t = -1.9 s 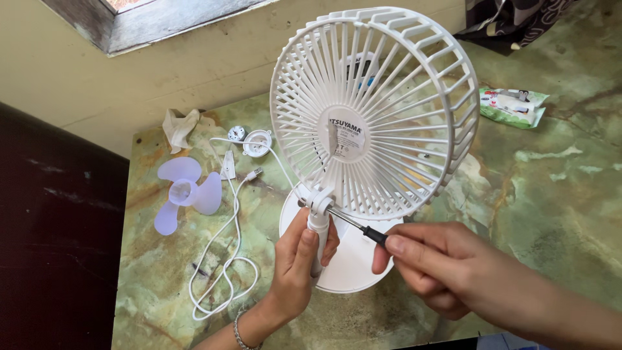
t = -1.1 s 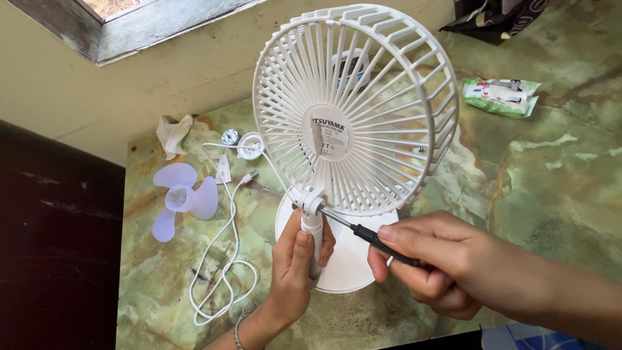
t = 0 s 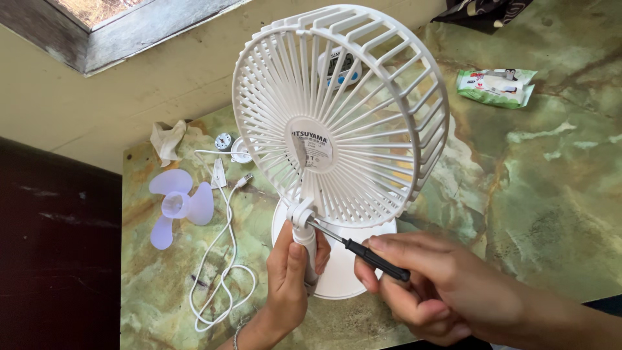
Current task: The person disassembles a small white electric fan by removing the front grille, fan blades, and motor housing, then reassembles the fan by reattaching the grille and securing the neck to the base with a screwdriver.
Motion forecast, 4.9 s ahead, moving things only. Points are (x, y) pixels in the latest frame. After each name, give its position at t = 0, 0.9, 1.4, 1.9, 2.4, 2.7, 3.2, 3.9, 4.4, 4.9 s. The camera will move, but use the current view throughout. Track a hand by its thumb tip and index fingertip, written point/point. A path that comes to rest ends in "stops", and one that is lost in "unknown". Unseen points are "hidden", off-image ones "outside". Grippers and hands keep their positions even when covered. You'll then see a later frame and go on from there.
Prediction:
white electric desk fan: (319, 157) (311, 153) (309, 156) (296, 154) (300, 154) (303, 151) (304, 151) (313, 153) (327, 156) (326, 155)
black-handled screwdriver: (358, 249) (352, 231) (355, 236) (342, 238) (344, 239) (340, 233) (327, 218) (378, 228) (376, 239) (371, 245)
left hand: (296, 243)/(318, 247) (298, 242)/(320, 236) (295, 242)/(319, 240) (292, 245)/(315, 237) (296, 243)/(313, 225) (298, 242)/(317, 231) (299, 238)/(317, 230) (303, 240)/(324, 230) (303, 242)/(327, 241) (301, 240)/(325, 243)
right hand: (378, 238)/(375, 285) (374, 258)/(389, 246) (380, 265)/(378, 231) (354, 266)/(368, 254) (364, 296)/(363, 257) (363, 255)/(380, 259) (360, 241)/(381, 251) (395, 231)/(390, 223) (392, 261)/(382, 235) (389, 268)/(381, 241)

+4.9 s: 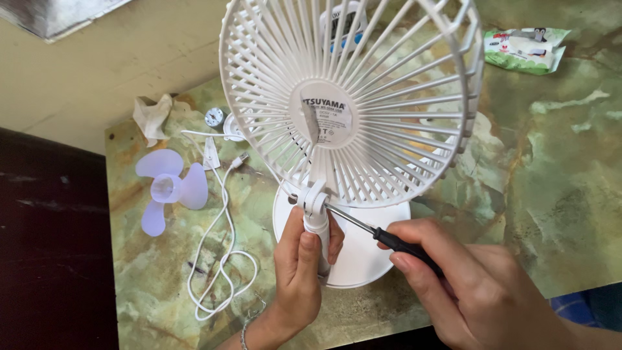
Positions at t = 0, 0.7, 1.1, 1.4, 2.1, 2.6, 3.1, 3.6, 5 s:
white electric desk fan: (332, 136) (312, 133) (317, 137) (323, 140) (339, 152) (310, 155) (297, 153) (287, 150) (274, 143)
black-handled screwdriver: (383, 236) (379, 228) (374, 228) (379, 226) (374, 236) (367, 226) (345, 224) (332, 218) (347, 195)
left hand: (306, 233)/(331, 233) (300, 232)/(327, 225) (303, 235)/(330, 233) (304, 241)/(328, 234) (306, 251)/(314, 238) (294, 246)/(306, 231) (293, 242)/(303, 221) (290, 240)/(299, 222) (280, 239)/(292, 214)
right hand: (404, 262)/(394, 232) (409, 252)/(401, 232) (401, 248)/(386, 231) (404, 239)/(391, 235) (383, 241)/(388, 229) (380, 232)/(376, 213) (357, 240)/(354, 227) (346, 205)/(328, 206) (364, 183)/(345, 204)

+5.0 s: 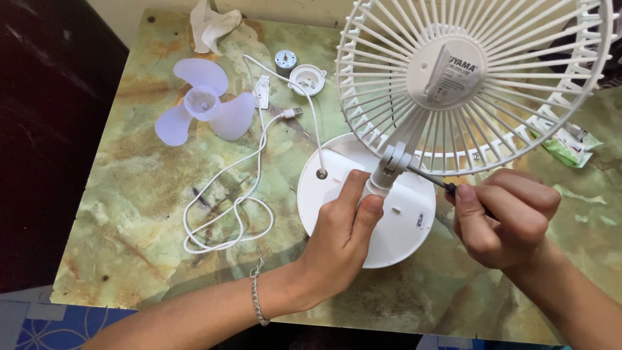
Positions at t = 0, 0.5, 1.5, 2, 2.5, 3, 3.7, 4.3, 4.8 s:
white electric desk fan: (423, 112) (424, 115) (409, 114) (408, 117) (413, 121) (409, 122) (404, 123) stops
black-handled screwdriver: (448, 188) (450, 188) (450, 173) (426, 188) (447, 192) (442, 194) (441, 194) (447, 180) (444, 179)
left hand: (378, 197)/(378, 182) (382, 195)/(382, 189) (395, 175)/(390, 193) (401, 182)/(398, 192) (397, 176)/(383, 210) (369, 161)/(376, 211) (367, 162)/(375, 209) (365, 159)/(374, 207) (363, 159)/(376, 209)
right hand: (460, 185)/(457, 194) (457, 182)/(467, 206) (459, 183)/(481, 173) (431, 197)/(453, 217) (458, 203)/(486, 192) (460, 220)/(452, 187) (446, 208)/(464, 213) (451, 211)/(464, 198) (449, 196)/(461, 168)

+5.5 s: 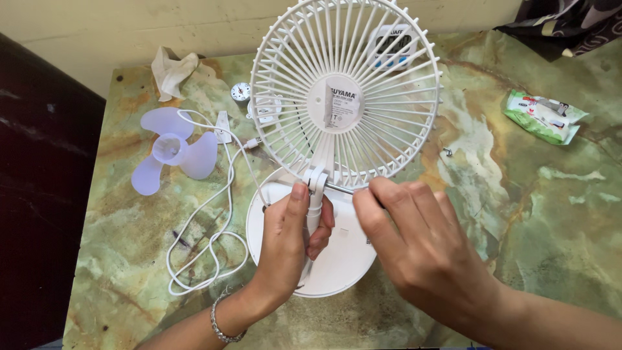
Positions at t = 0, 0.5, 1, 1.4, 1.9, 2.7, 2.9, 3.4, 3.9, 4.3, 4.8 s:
black-handled screwdriver: (350, 192) (357, 195) (359, 195) (365, 203) (387, 207) (383, 212) (389, 208) (369, 220) (363, 219) (400, 238) (495, 141)
right hand: (379, 225)/(366, 190) (382, 213)/(369, 186) (386, 225)/(373, 186) (364, 215)/(370, 186) (381, 225)/(370, 194) (378, 230)/(370, 195) (375, 207)/(385, 191) (339, 204)/(345, 186) (330, 195)/(338, 186) (371, 202)/(373, 193) (467, 154)/(473, 146)

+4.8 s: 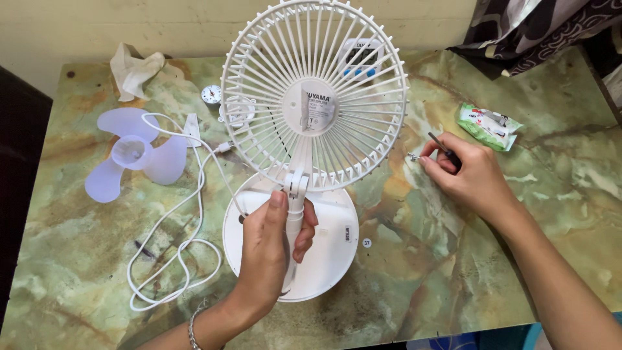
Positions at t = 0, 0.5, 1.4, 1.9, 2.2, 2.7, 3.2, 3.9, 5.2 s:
white electric desk fan: (305, 141) (305, 140) (331, 129) (307, 137) (307, 136) (315, 141) (306, 131) (337, 128) (317, 120)
black-handled screwdriver: (448, 152) (455, 153) hidden hidden hidden hidden (396, 247) (396, 247) (391, 201)
left hand: (276, 191)/(313, 223) (279, 196)/(310, 224) (309, 202)/(334, 204) (286, 215)/(276, 185) (307, 206)/(298, 173) (313, 208)/(308, 185) (301, 196)/(292, 166) (330, 227)/(320, 193) (318, 174)/(310, 156)
right hand: (425, 162)/(430, 156) (432, 157)/(437, 136) (339, 213)/(348, 173) (332, 200)/(328, 168) (331, 195)/(331, 170) (328, 198)/(332, 175) (308, 247)/(327, 230) (314, 241)/(318, 207) (398, 205)/(405, 193)

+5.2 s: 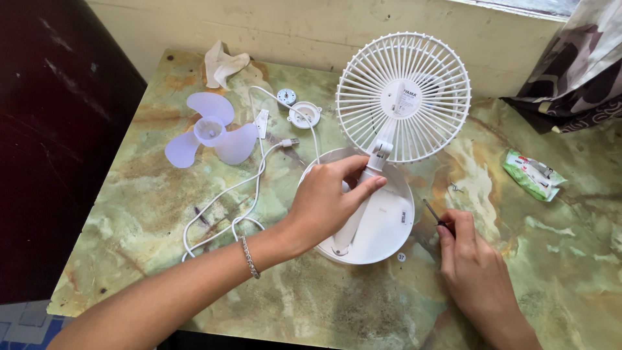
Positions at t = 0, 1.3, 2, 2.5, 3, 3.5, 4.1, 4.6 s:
white electric desk fan: (387, 138) (383, 154) (384, 150) stops
black-handled screwdriver: (440, 222) (445, 170) (461, 206) (366, 237) (353, 238) (352, 252) hidden hidden
left hand: (382, 182)/(374, 167) (373, 191)/(356, 168) (344, 260)/(352, 206) (327, 269)/(350, 218) (327, 271)/(350, 217) (341, 262)/(354, 217) (359, 274)/(358, 243) (368, 304)/(340, 290)
right hand: (442, 230)/(450, 220) (417, 158)/(448, 131) (467, 219)/(463, 184) (380, 264)/(383, 225) (363, 263)/(363, 227) (365, 268)/(352, 242) (369, 277)/(361, 235) (373, 275)/(358, 246)

